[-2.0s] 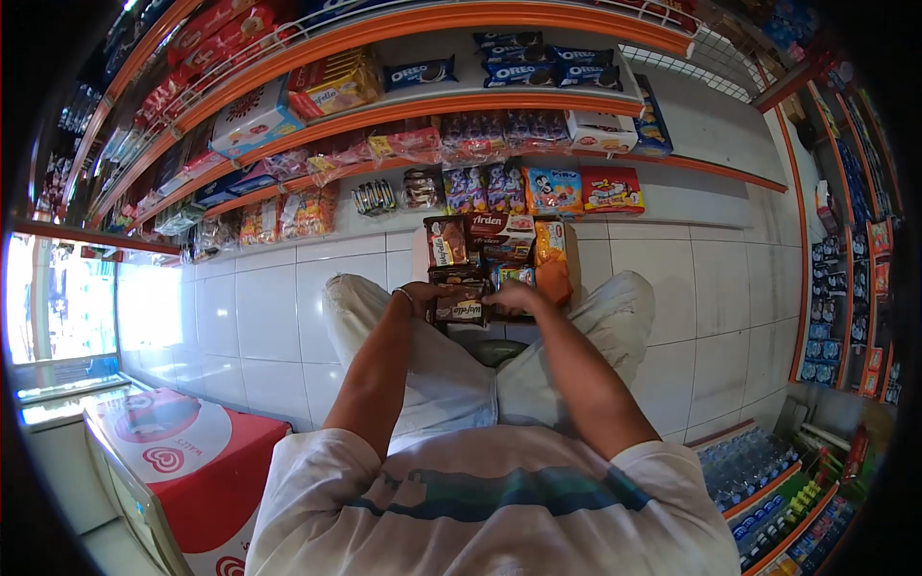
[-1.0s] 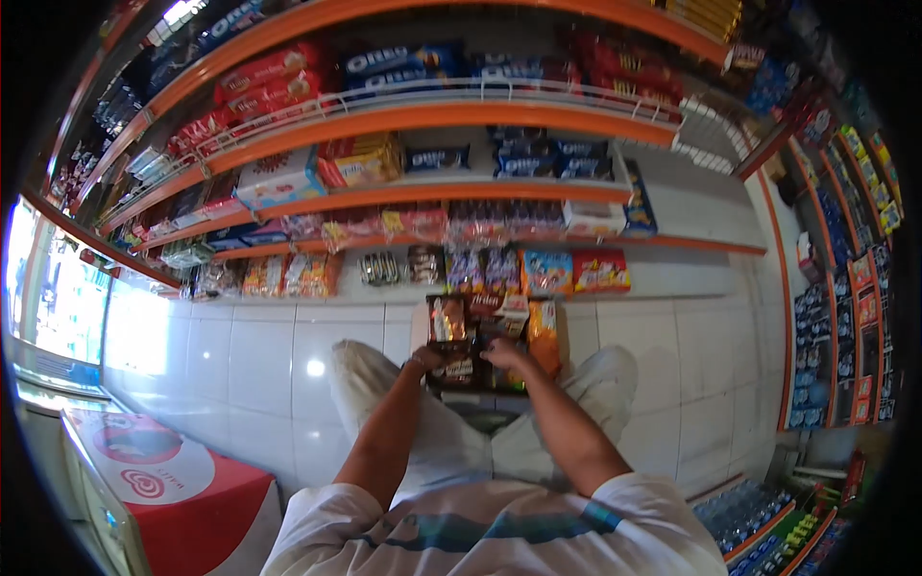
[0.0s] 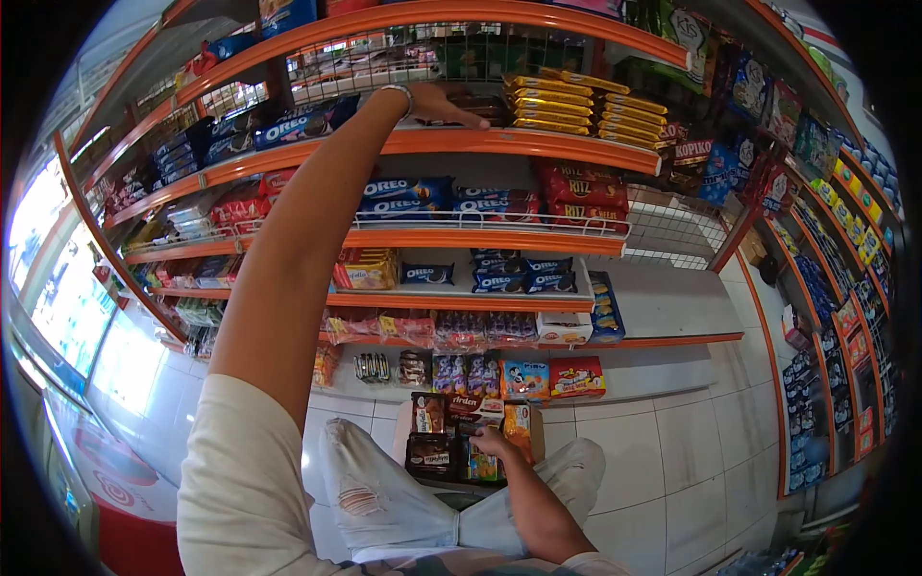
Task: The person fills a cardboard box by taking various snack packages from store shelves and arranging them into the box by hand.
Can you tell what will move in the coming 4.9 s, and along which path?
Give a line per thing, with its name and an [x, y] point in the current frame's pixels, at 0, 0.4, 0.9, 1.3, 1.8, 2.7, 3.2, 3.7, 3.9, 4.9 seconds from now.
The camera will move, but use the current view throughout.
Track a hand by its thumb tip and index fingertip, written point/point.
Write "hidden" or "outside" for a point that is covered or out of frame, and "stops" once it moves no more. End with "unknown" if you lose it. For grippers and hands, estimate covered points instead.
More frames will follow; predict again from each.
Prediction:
brown Wafello wafer packs: [475, 109] [448, 104] [458, 397] [441, 442] [428, 454] stops
left hand: [485, 128]/[464, 88] [458, 134]/[433, 79] [463, 422]/[444, 374] [435, 436]/[425, 416] [420, 448]/[400, 430] [419, 431]/[401, 418] [515, 193]/[510, 170] [576, 77]/[570, 69] [566, 72]/[562, 64] [550, 113]/[530, 67]
right hand: [469, 438]/[475, 440] [469, 438]/[475, 440] [508, 389]/[486, 397] [450, 438]/[451, 432] [430, 451]/[443, 447] [460, 430]/[470, 420] [474, 434]/[480, 428] [483, 419]/[490, 409] stops

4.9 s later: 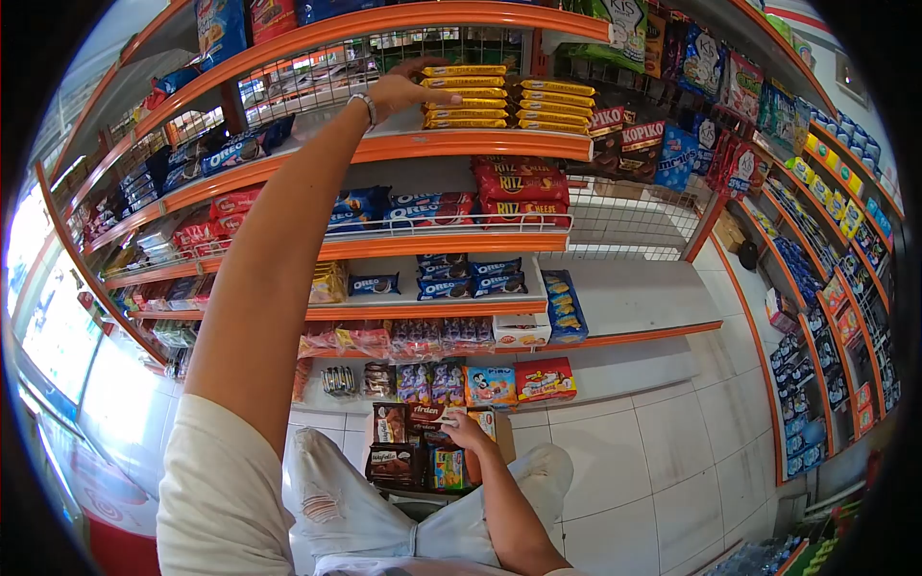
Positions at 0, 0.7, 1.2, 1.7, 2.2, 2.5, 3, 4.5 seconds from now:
yellow Wafello wafer packs: [464, 84] [464, 78] [419, 60] [384, 296] [423, 416] [408, 425] [430, 441] [423, 458]
left hand: [458, 109]/[444, 66] [451, 105]/[433, 67] [412, 93]/[393, 64] [376, 334]/[343, 278] [397, 444]/[383, 393] [390, 411]/[386, 407] [399, 426]/[393, 421] [401, 466]/[374, 441]
right hand: [440, 426]/[449, 415] [442, 426]/[450, 417] [443, 428]/[452, 416] [484, 330]/[441, 328] [429, 413]/[445, 392] [411, 423]/[431, 400] [431, 433]/[445, 422] [438, 451]/[450, 449]

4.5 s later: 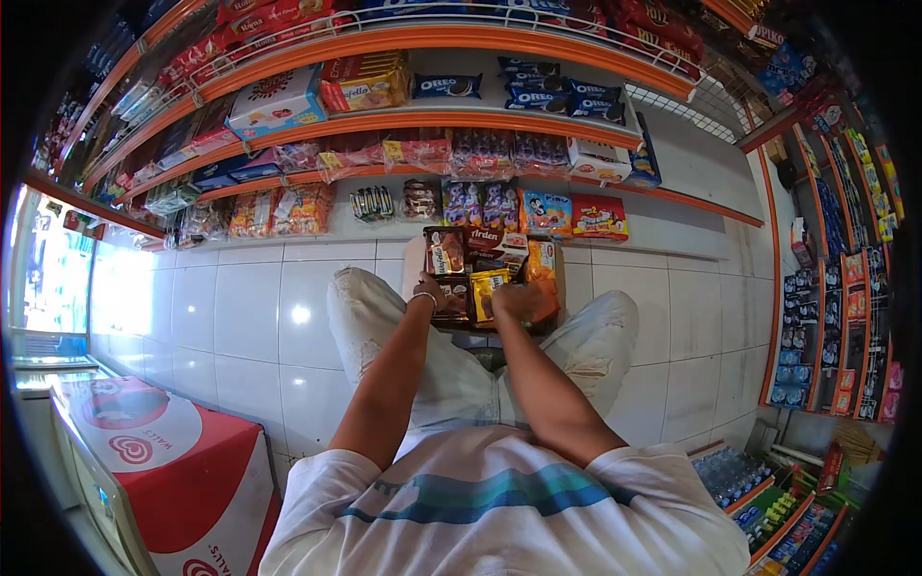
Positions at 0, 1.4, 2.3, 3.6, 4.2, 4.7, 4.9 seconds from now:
yellow Wafello wafer packs: outside outside [639, 93] [493, 296] [491, 303] stops
right hand: [504, 286]/[516, 284] [533, 265]/[539, 258] [583, 227]/[551, 228] [490, 306]/[509, 286] [496, 312]/[513, 265] [501, 302]/[522, 262] [516, 272]/[524, 261]

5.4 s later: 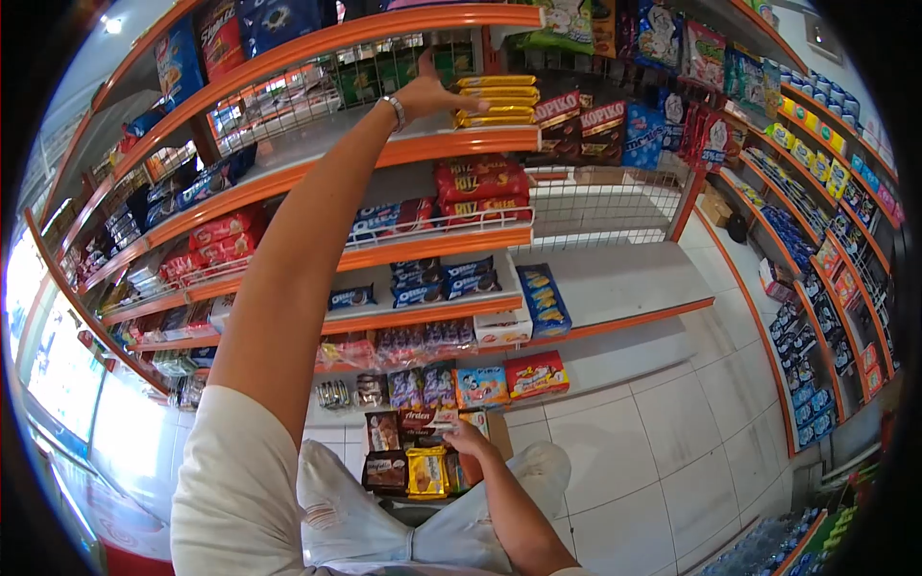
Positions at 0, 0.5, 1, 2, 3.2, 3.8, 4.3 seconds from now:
yellow Wafello wafer packs: [497, 101] [497, 100] [479, 106] [419, 375] [399, 432] [352, 421] [360, 420]
left hand: [484, 108]/[437, 64] [482, 125]/[435, 68] [457, 132]/[420, 74] [368, 404]/[374, 356] [389, 433]/[395, 429] [358, 418]/[358, 417] [368, 420]/[367, 416]
right hand: [442, 435]/[451, 422] [445, 434]/[454, 420] [459, 395]/[463, 391] [457, 373]/[444, 363] [418, 438]/[421, 428] [436, 432]/[424, 411] [433, 446]/[419, 424]

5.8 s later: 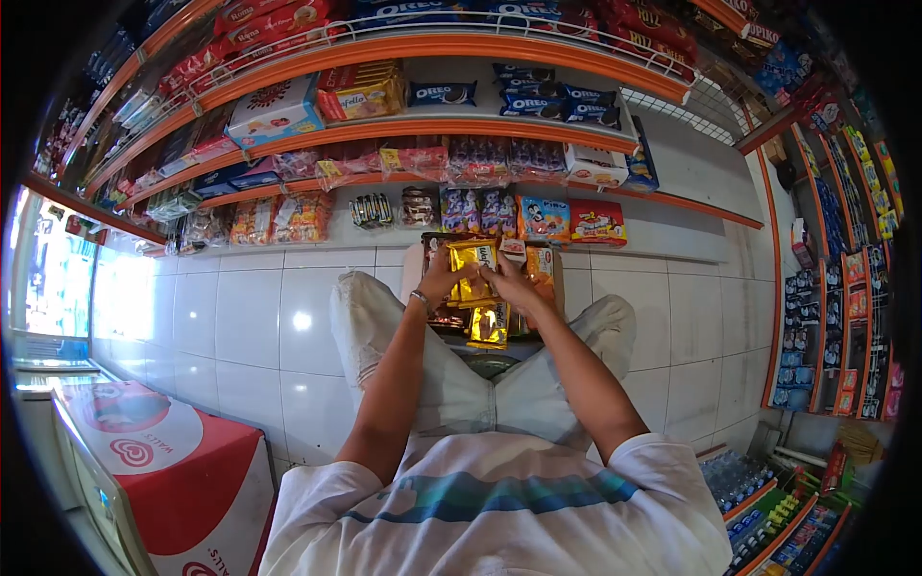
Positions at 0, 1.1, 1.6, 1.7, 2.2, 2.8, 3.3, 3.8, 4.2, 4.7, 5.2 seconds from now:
yellow Wafello wafer packs: [471, 271] [453, 314] stops
left hand: [470, 269]/[464, 254] [448, 314]/[423, 265] [449, 284]/[425, 256] [447, 284]/[423, 263] [451, 282]/[427, 259] [454, 282]/[428, 259] [455, 282]/[428, 258] [454, 282]/[429, 258] [453, 281]/[431, 260] [455, 283]/[429, 257] [464, 261]/[458, 243]
right hand: [479, 269]/[485, 251] [527, 241]/[521, 233] outside outside unknown

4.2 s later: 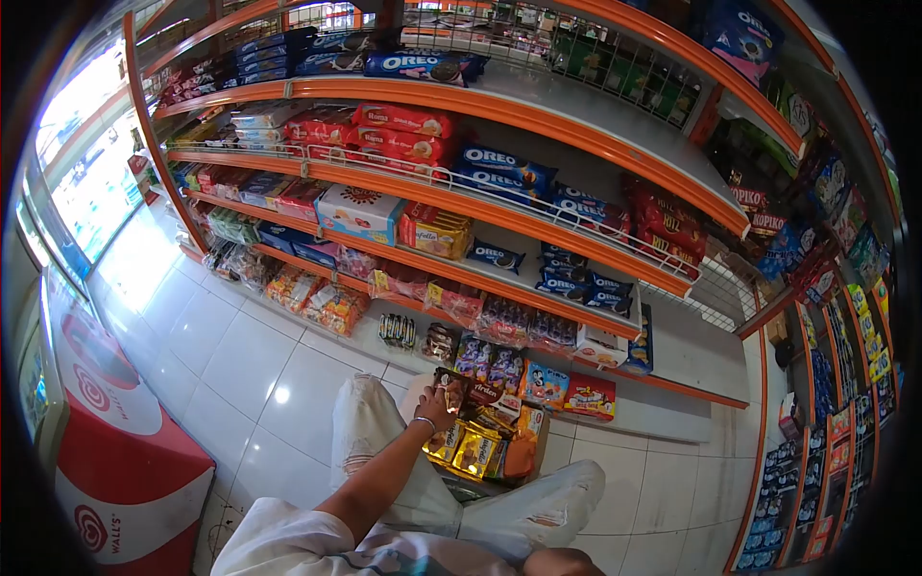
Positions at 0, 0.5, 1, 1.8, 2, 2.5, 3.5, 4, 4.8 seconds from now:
blue Oreo roll packs: [504, 171] [504, 171] [504, 171] [521, 179] [517, 180] [513, 179] [518, 175] [550, 184] [477, 430]
left hand: [453, 414]/[440, 391] [454, 416]/[439, 388] [470, 399]/[470, 383] [520, 209]/[529, 159] [518, 203]/[524, 158] [517, 200]/[523, 164] [523, 187]/[532, 152] [545, 202]/[556, 171] [488, 416]/[468, 394]
right hand: outside outside [517, 421]/[516, 432] [518, 419]/[518, 419] [519, 418]/[519, 418] [520, 418]/[519, 418] [520, 419]/[520, 417] [516, 422]/[519, 419] [486, 430]/[492, 414]

